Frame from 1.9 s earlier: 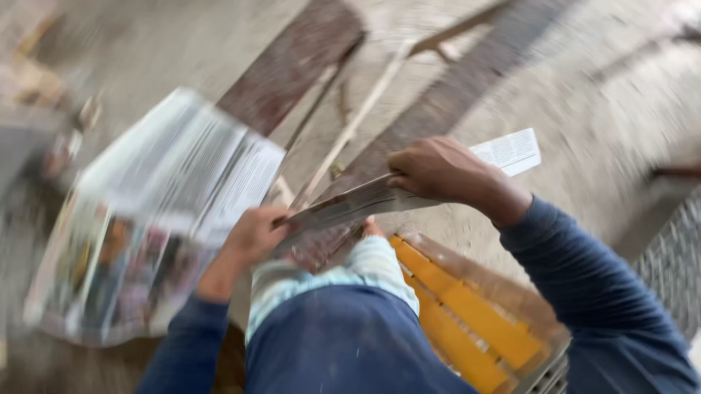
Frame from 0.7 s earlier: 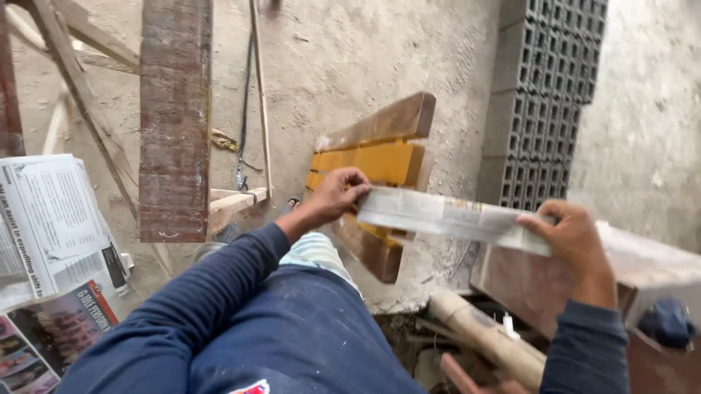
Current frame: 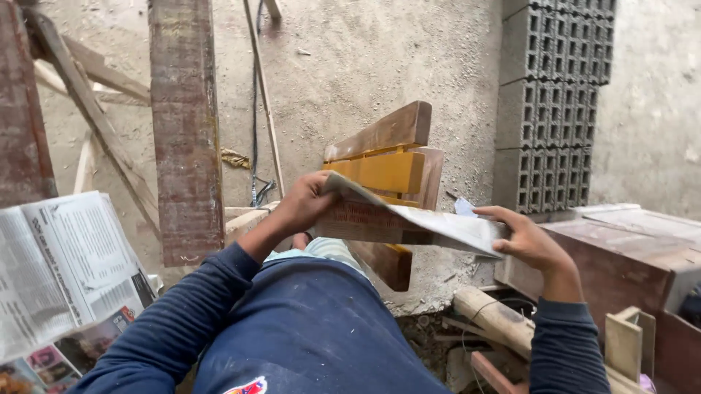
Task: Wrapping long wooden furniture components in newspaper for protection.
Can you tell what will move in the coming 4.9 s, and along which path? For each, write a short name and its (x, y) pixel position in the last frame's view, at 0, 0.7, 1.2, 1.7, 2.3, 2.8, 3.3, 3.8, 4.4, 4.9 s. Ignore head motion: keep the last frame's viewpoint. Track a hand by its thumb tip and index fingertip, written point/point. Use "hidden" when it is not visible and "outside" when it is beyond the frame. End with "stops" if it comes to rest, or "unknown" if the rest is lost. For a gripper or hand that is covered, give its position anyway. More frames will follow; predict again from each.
long folded newspaper strip: (412, 222) (467, 233) (480, 220) (531, 218) (439, 202) (453, 208) (472, 206) (404, 199) stops
left hand: (340, 195)/(347, 197) (357, 186)/(362, 190) (389, 195)/(388, 197) (379, 190)/(376, 208) (382, 181)/(377, 196) (364, 178)/(359, 191) (370, 188)/(364, 203) (372, 190)/(376, 202) (373, 185)/(377, 192) (376, 185)/(380, 193)
right hand: (488, 247)/(477, 215) (530, 244)/(537, 243) (571, 231)/(561, 221) (584, 190)/(603, 201) (440, 189)/(452, 156) (466, 209)/(464, 192) (485, 190)/(499, 185) (393, 219)/(433, 183) (415, 195)/(413, 171) (402, 195)/(416, 166)

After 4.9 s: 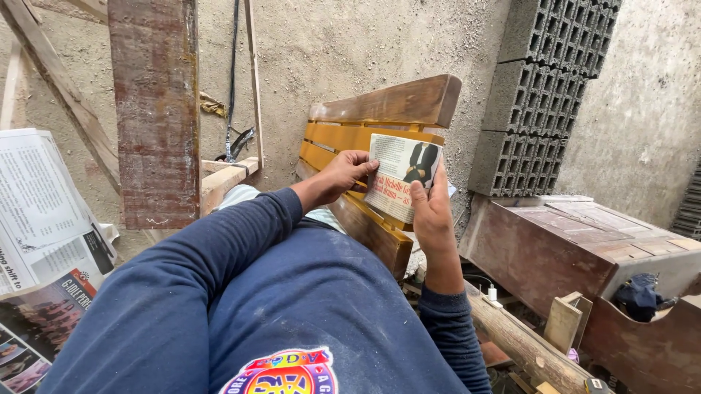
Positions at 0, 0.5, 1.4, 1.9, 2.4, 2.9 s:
left hand: (378, 161)/(381, 170) (380, 164)/(381, 171) (384, 165)/(378, 173) (383, 166)/(379, 173) (385, 166)/(380, 173) (419, 169)/(417, 159)
right hand: (415, 181)/(432, 149) (405, 183)/(446, 151) (404, 178)/(444, 145) (406, 177)/(445, 143) (421, 183)/(401, 170) (390, 176)/(383, 153)

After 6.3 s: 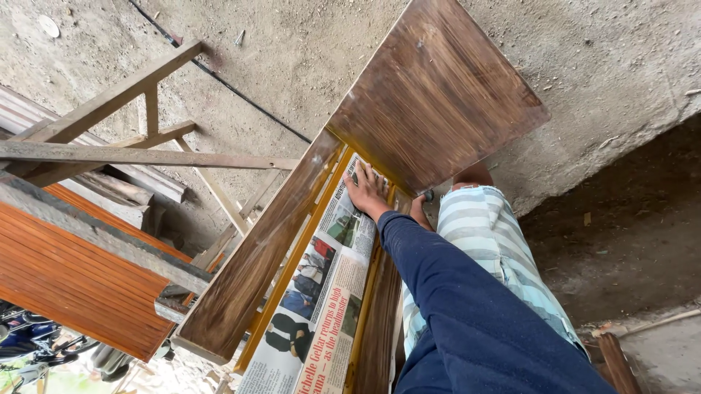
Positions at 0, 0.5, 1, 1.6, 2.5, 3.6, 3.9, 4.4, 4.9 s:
long folded newspaper strip: (332, 257) (333, 275) (343, 276) (362, 280) outside outside outside (184, 334) (194, 324)
right hand: (343, 174)/(359, 159) (347, 172)/(360, 157) (354, 169)/(367, 157) (351, 165)/(359, 165) (331, 243)/(301, 228) outside outside (110, 375)/(89, 374) (237, 357)/(226, 359)

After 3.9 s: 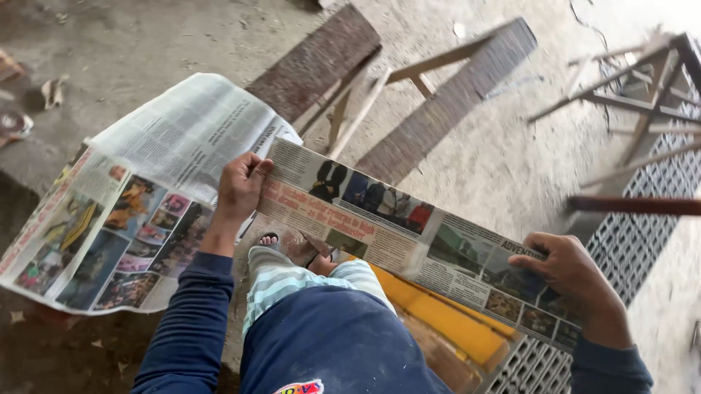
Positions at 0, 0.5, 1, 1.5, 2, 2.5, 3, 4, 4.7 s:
long folded newspaper strip: (422, 241) (413, 143) stops
left hand: (273, 161)/(267, 173) (303, 200)/(303, 212) (353, 206)/(333, 202) (369, 203)/(357, 182) (373, 208)/(340, 193) (374, 208)/(341, 191) (405, 183)/(387, 163) (406, 190)/(372, 160) (397, 182)/(365, 158)
right hand: (510, 262)/(529, 259) (468, 108)/(481, 92) (380, 195)/(365, 167) (381, 201)/(364, 177) (410, 159)/(400, 127) (460, 96)/(460, 65) (423, 159)/(413, 128) (431, 125)/(423, 98) (400, 165)/(384, 140)

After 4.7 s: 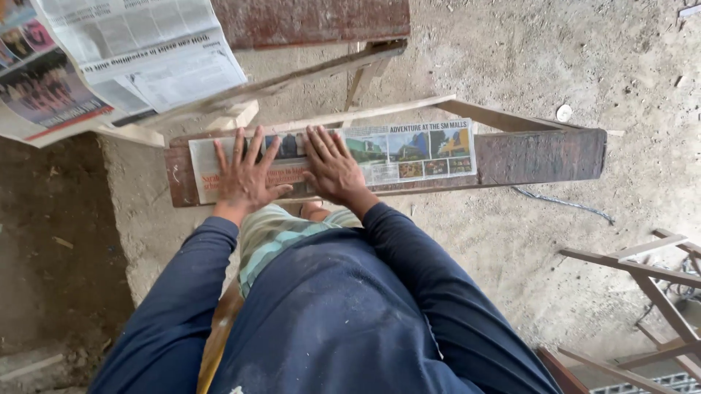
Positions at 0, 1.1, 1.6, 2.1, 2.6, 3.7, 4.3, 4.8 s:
long folded newspaper strip: (340, 161) (340, 161) (340, 161) (340, 161) (346, 174) stops
left hand: (292, 190)/(277, 140) (308, 179)/(288, 131) (244, 193)/(210, 146) (242, 198)/(210, 150) (259, 208)/(261, 203) (240, 181)/(223, 145) (318, 191)/(308, 152) (242, 183)/(214, 145)
right hand: (307, 175)/(311, 137) (297, 172)/(302, 131) (388, 159)/(412, 122) (453, 172)/(472, 136) (412, 201)/(413, 199) (431, 166)/(461, 133) (318, 186)/(329, 148) (407, 168)/(435, 131)

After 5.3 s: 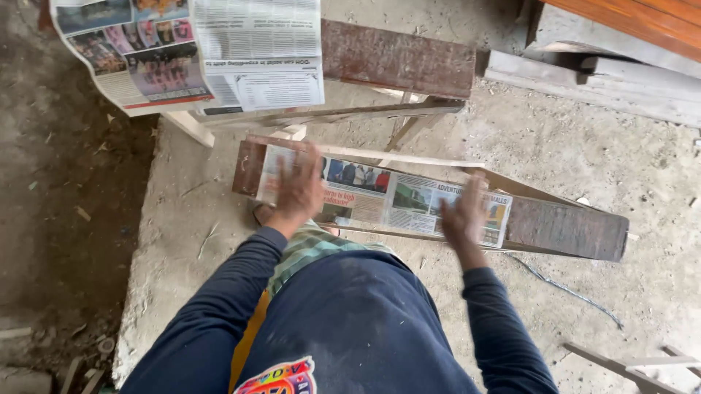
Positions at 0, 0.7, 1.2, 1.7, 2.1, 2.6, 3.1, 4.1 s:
long folded newspaper strip: (387, 199) (387, 199) (390, 200) (383, 199) (387, 203) (387, 203) (387, 218) (384, 200)
left hand: (321, 183)/(315, 149) (289, 178)/(277, 142) (356, 221)/(356, 177) (360, 205)/(363, 169) (306, 186)/(306, 156) (304, 224)/(305, 181) (279, 174)/(270, 172) (302, 185)/(298, 156)
right hand: (441, 200)/(472, 178) (481, 210)/(509, 188) (378, 218)/(402, 179) (357, 198)/(373, 166) (437, 209)/(460, 183) (447, 256)/(465, 211) (504, 218)/(504, 219) (429, 212)/(455, 183)

